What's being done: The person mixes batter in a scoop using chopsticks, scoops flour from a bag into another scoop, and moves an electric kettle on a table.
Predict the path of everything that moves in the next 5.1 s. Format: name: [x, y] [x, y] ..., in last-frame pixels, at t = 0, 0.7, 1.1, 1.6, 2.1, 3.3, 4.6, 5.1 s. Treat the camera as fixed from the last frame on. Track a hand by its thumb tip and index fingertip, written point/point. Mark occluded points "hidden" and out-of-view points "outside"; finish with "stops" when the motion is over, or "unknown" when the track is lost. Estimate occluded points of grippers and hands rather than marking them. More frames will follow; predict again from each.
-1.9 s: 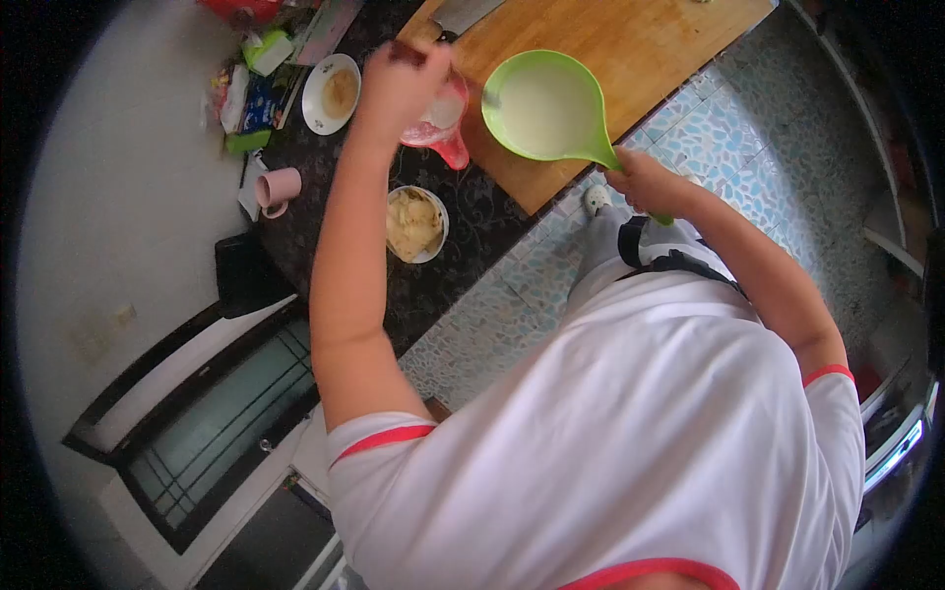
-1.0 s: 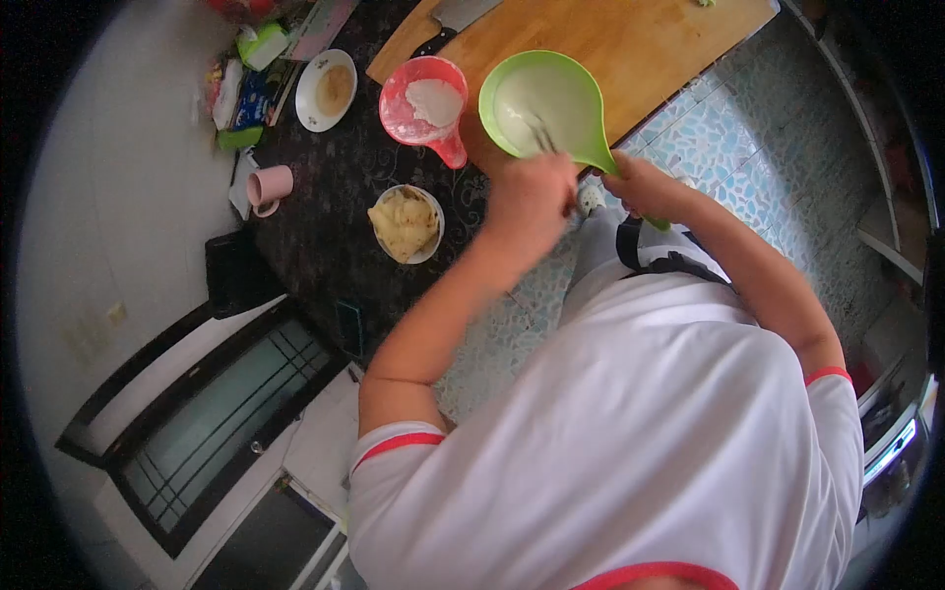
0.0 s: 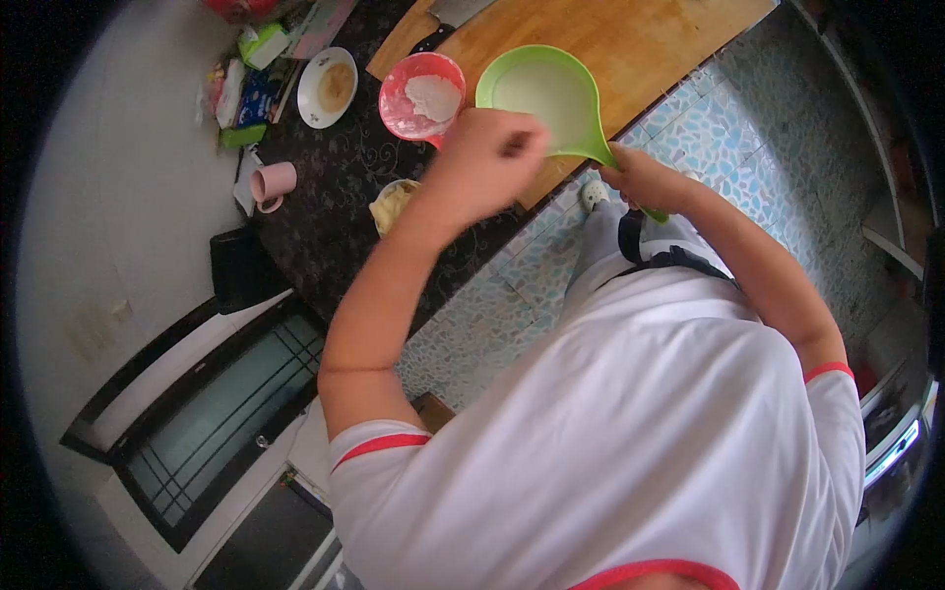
pair of brown wooden chopsticks: [521, 142] [535, 108] [542, 89] [475, 135] [451, 73] [444, 117] [447, 124] [456, 89]
left hand: [539, 122]/[530, 131] [539, 27]/[530, 39] [547, 82]/[542, 94] [457, 120]/[474, 120] [463, 64]/[471, 73] [437, 98]/[452, 107] [437, 96]/[449, 105] [457, 69]/[465, 77]

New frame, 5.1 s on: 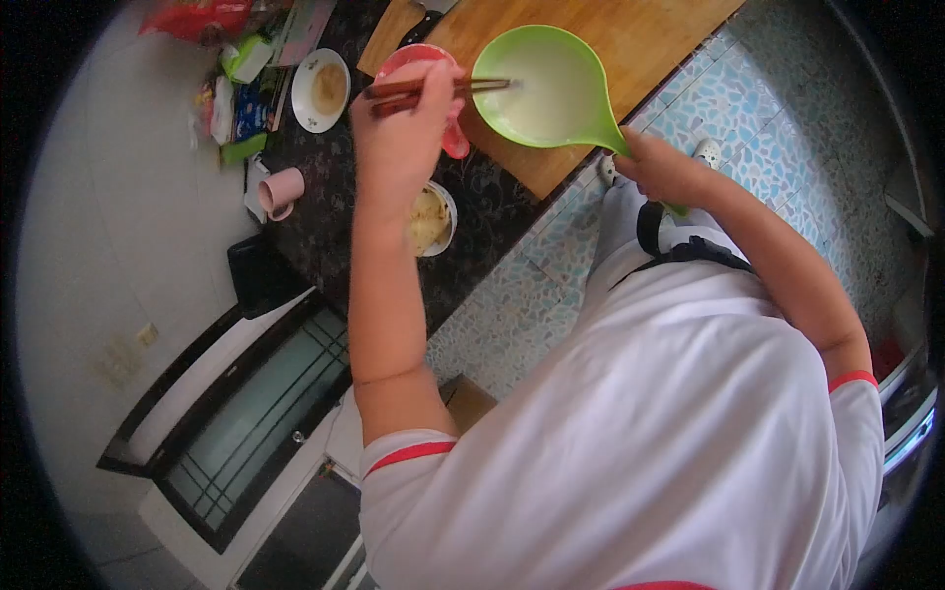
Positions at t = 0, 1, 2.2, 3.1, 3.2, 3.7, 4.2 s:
pair of brown wooden chopsticks: [440, 91] [427, 100] [436, 140] [484, 152] [450, 148] [441, 106] [462, 107]
left hand: [436, 70]/[449, 76] [421, 83]/[435, 84] [426, 119]/[446, 123] [478, 128]/[493, 135] [442, 124]/[461, 128] [448, 93]/[456, 90] [469, 95]/[473, 86]

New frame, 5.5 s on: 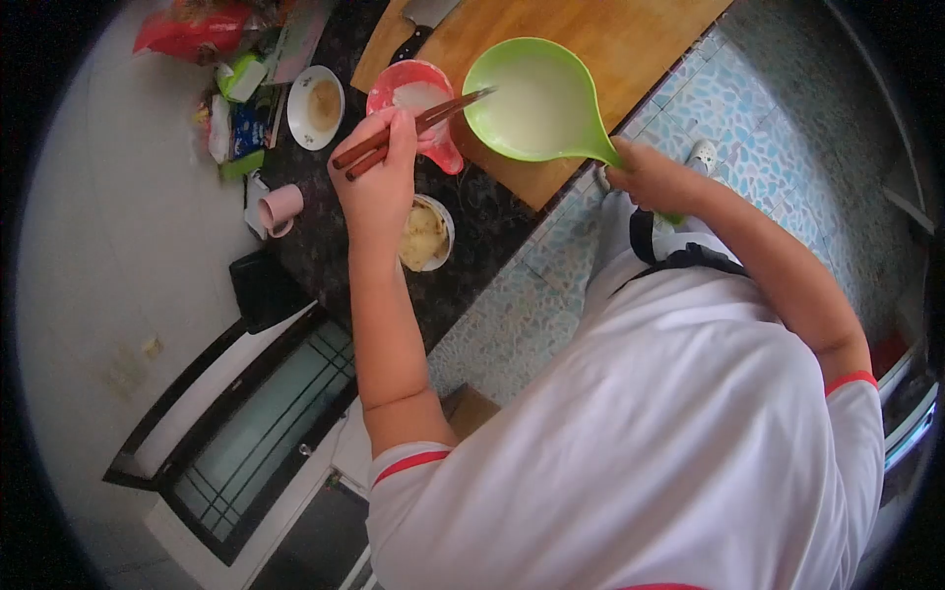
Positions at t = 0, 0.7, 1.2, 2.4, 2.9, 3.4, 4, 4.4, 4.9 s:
pair of brown wooden chopsticks: [416, 127] [432, 84] [437, 125] [420, 127] [410, 150] [425, 155] [431, 153] [447, 172] [442, 171]
left hand: [404, 110]/[416, 109] [425, 73]/[436, 77] [426, 116]/[431, 115] [412, 109]/[421, 112] [401, 127]/[413, 132] [412, 131]/[427, 139] [424, 128]/[442, 133] [433, 149]/[450, 159] [428, 156]/[448, 164]

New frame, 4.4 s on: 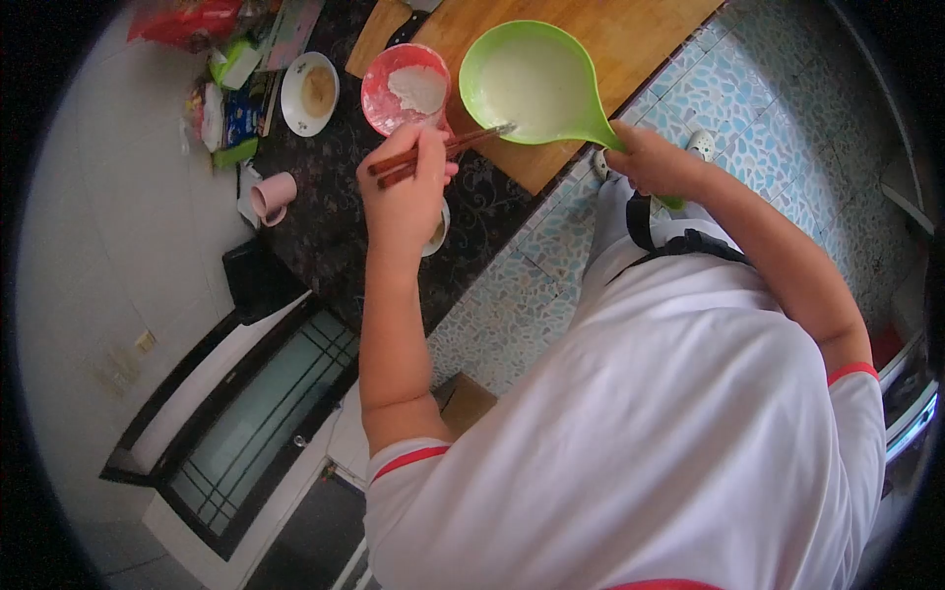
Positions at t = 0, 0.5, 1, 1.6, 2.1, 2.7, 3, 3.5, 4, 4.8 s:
pair of brown wooden chopsticks: [443, 150] [438, 149] [475, 163] [452, 168] [467, 119] [491, 92] [396, 65] [425, 87] [429, 46] [403, 89]
left hand: [429, 126]/[446, 137] [423, 134]/[444, 143] [457, 140]/[477, 151] [442, 144]/[462, 150] [472, 103]/[478, 105] [500, 85]/[500, 83] [400, 48]/[406, 48] [429, 73]/[434, 69] [415, 38]/[417, 40] [404, 69]/[408, 71]
right hand: [610, 154]/[601, 141] [607, 153]/[602, 141] [607, 156]/[604, 149] [604, 158]/[603, 152] [594, 149]/[596, 140] [597, 145]/[601, 134] [601, 141]/[607, 126] [599, 139]/[614, 116] stops

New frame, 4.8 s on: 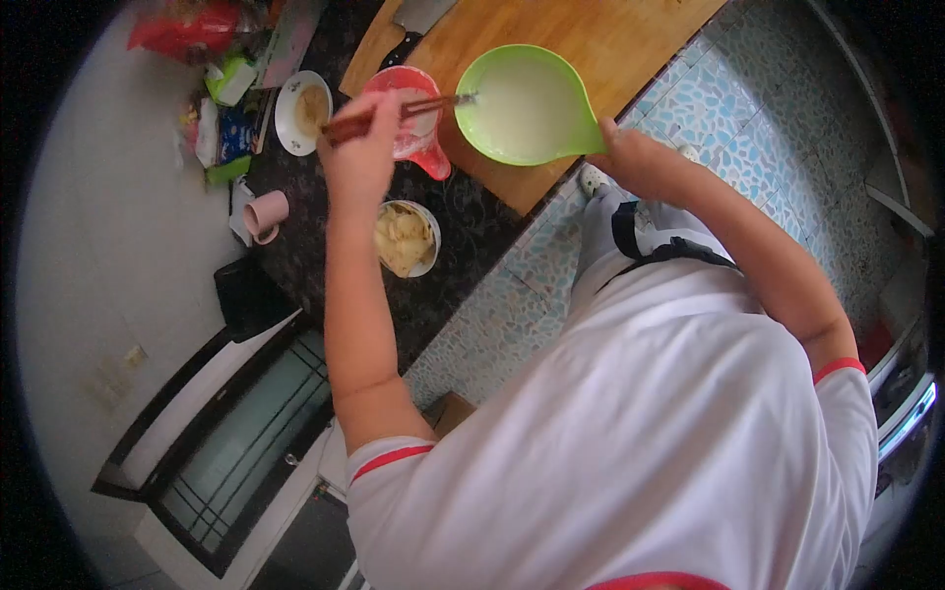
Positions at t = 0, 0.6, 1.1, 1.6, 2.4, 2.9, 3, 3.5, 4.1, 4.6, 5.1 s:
pair of brown wooden chopsticks: [400, 114] [460, 116] [557, 181] [491, 160] [455, 179] [468, 165] [471, 141] [457, 38] [445, 32] [541, 121] [530, 167]
left hand: [401, 94]/[405, 96] [469, 116]/[476, 115] [557, 183]/[558, 171] [502, 153]/[502, 142] [444, 156]/[457, 159] [460, 138]/[474, 140] [465, 133]/[478, 133] [453, 23]/[454, 21] [456, 24]/[455, 28] [548, 111]/[542, 109] [538, 167]/[538, 154]

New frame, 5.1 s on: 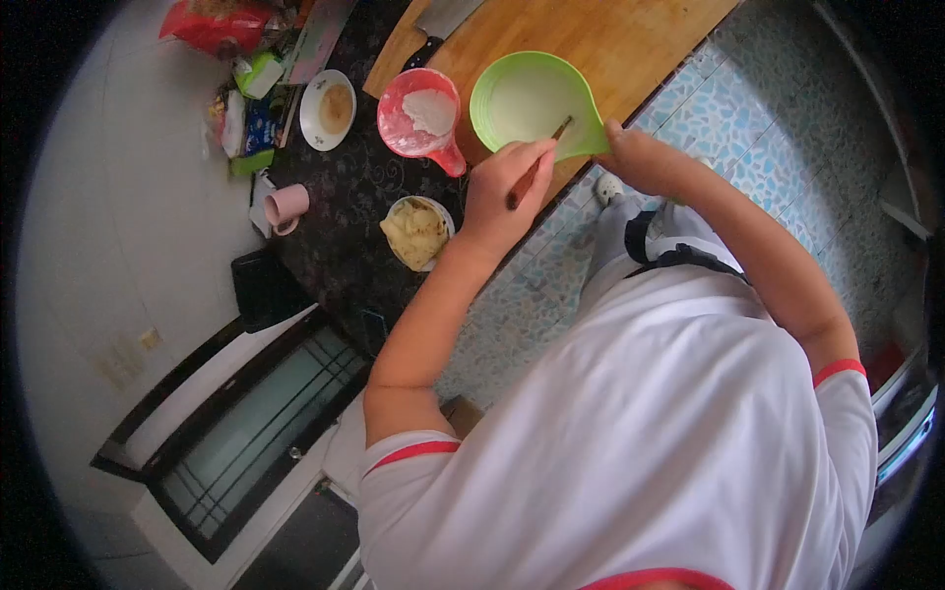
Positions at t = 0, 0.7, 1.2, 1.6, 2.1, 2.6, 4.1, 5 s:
green plastic scoop: [537, 106] [572, 101] [608, 94] [613, 96] [706, 108] [825, 163] [764, 115] [549, 41]
pair of brown wooden chopsticks: [537, 162] [474, 140] [507, 135] [567, 121] [617, 104] [742, 82] [670, 72] [591, 106]
left hand: [545, 162]/[546, 150] [477, 120]/[493, 119] [520, 115]/[537, 112] [535, 102]/[555, 103] [616, 91]/[625, 95] [778, 96]/[775, 106] [724, 92]/[726, 83] [543, 225]/[536, 234]
right hand: [592, 158]/[611, 141] [624, 175]/[631, 157] [659, 179]/[667, 161] [672, 189]/[681, 177] [726, 211]/[724, 198] [809, 250]/[808, 242] [781, 215]/[783, 207] [616, 106]/[625, 105]

